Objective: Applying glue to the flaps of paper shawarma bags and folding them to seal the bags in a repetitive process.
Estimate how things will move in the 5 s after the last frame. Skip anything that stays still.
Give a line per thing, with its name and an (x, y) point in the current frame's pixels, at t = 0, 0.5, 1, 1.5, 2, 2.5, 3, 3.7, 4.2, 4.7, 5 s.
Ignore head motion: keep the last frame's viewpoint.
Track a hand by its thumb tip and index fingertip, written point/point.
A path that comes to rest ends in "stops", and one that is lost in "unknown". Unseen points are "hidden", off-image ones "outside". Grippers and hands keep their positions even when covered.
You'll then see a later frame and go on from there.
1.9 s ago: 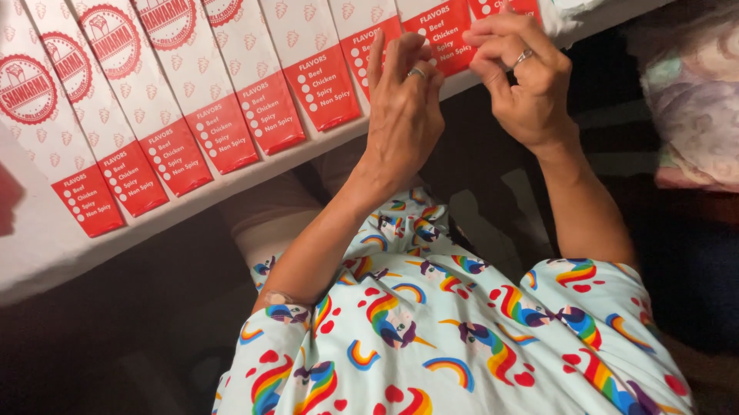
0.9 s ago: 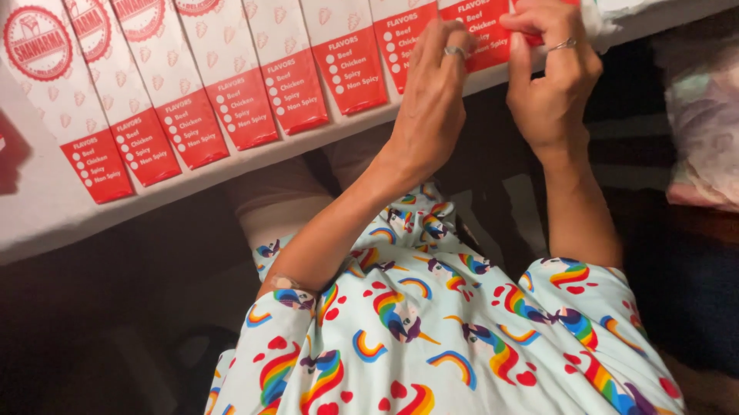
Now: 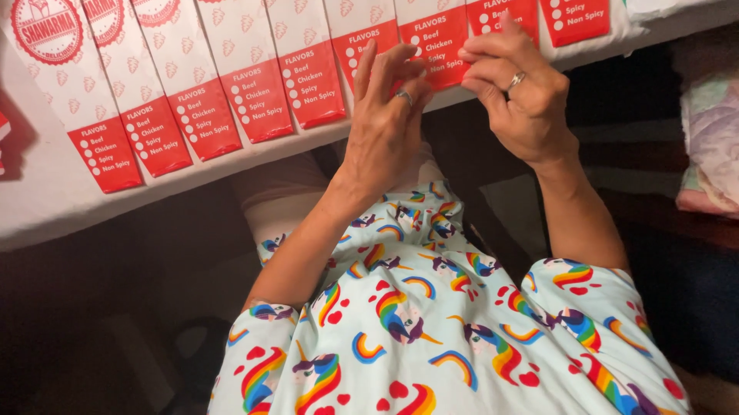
red and white paper shawarma bag: (300, 56) (300, 56) (300, 56) (300, 56) (300, 56) (300, 56) (300, 56) (306, 65) (306, 65) (306, 70) (301, 71)
left hand: (422, 86)/(423, 90) (415, 84)/(409, 70) (412, 79)/(422, 64) (359, 113)/(363, 96) (358, 106)/(358, 113) (344, 100)/(334, 99) (347, 100)/(351, 89) (307, 128)/(303, 128) (294, 132)/(293, 143) (295, 115)/(290, 126) (282, 122)/(265, 123)
right hand: (464, 69)/(466, 73) (447, 54)/(468, 43) (461, 53)/(460, 52) (387, 106)/(386, 97) (391, 96)/(392, 96) (370, 87)/(384, 78) (381, 80)/(372, 79) (330, 124)/(325, 121) (332, 121)/(331, 121) (322, 107)/(331, 115) (313, 102)/(319, 93)

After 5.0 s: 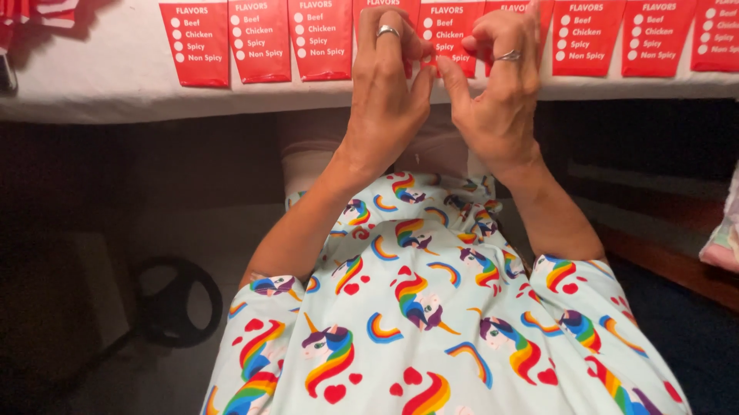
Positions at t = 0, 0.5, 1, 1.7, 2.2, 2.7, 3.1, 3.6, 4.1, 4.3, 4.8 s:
red and white paper shawarma bag: (381, 5) (381, 5) (381, 5) (382, 11) (381, 14) (382, 13) (382, 17) (375, 9) (370, 4) (371, 8) (365, 5)
left hand: (417, 60)/(409, 55) (429, 53)/(421, 46) (421, 83)/(440, 69) (364, 75)/(362, 76) (366, 66)/(357, 84) (371, 73)/(363, 83) (367, 65)/(359, 79) (356, 64)/(346, 50) (375, 51)/(364, 49) (355, 60)/(361, 35) (293, 75)/(291, 53)
right hand: (455, 50)/(477, 39) (485, 49)/(477, 44) (484, 49)/(473, 40) (401, 78)/(402, 72) (401, 67)/(406, 74) (398, 78)/(407, 73) (406, 64)/(409, 71) (381, 54)/(407, 23) (395, 48)/(393, 49) (399, 53)/(391, 44) (328, 77)/(322, 57)

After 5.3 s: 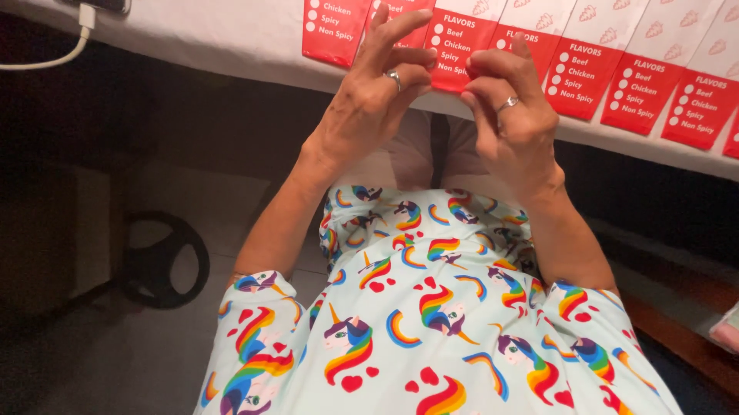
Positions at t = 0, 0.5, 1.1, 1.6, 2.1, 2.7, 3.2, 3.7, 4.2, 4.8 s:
red and white paper shawarma bag: (461, 22) (460, 24) (461, 22) (399, 6) stops
red and white paper shawarma bag: (402, 6) (402, 6) (402, 6) (395, 10) (395, 11) (397, 14) (400, 12) (402, 17) (401, 20) (405, 23)
left hand: (432, 80)/(423, 82) (422, 71)/(419, 56) (428, 64)/(423, 41) (369, 73)/(371, 45) (370, 72)/(364, 73) (359, 60)/(345, 46) (372, 59)/(364, 51) (366, 56)/(351, 68) (364, 59)/(347, 54) (376, 53)/(346, 27)
right hand: (467, 88)/(471, 90) (452, 75)/(475, 64) (472, 80)/(477, 63) (403, 83)/(404, 62) (398, 80)/(404, 79) (397, 62)/(408, 62) (397, 69)/(406, 62) (401, 69)/(409, 70) (392, 62)/(411, 60) (407, 69)/(407, 60)

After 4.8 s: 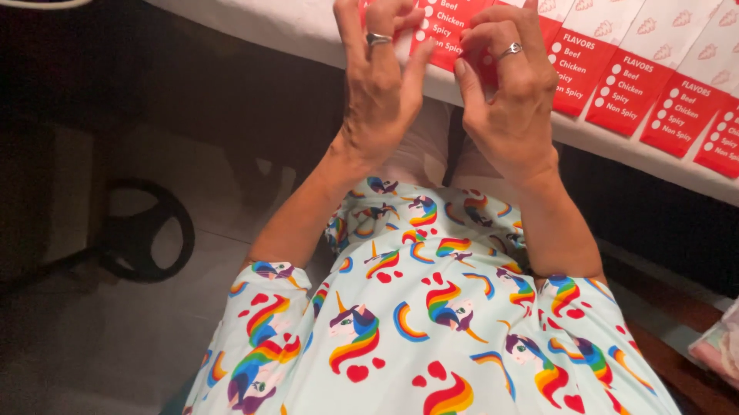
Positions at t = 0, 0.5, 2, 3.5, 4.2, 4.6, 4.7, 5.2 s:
red and white paper shawarma bag: (453, 9) (454, 6) outside stops
left hand: (429, 37)/(406, 3) (408, 32)/(412, 4) (347, 23)/(341, 16) (343, 4)/outside (348, 5)/outside outside outside (296, 40)/(278, 25)
right hand: (463, 57)/(469, 48) (458, 55)/(465, 48) (383, 32)/(388, 40) (396, 26)/(412, 20) (406, 26)/(410, 22) (402, 36)/(409, 29) (402, 38)/(409, 29) (390, 41)/(385, 12)

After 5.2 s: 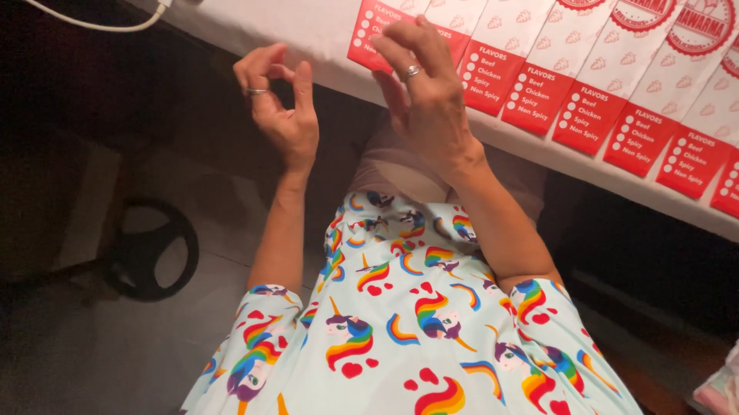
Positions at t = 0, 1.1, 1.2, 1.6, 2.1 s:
left hand: (302, 63)/(288, 50) (264, 33)/outside (257, 27)/(251, 1) (225, 10)/(219, 36) (230, 11)/(236, 24)
right hand: (378, 66)/(371, 42) (278, 48)/(259, 22) (279, 47)/(261, 18) (307, 32)/(305, 50) (327, 38)/(328, 61)

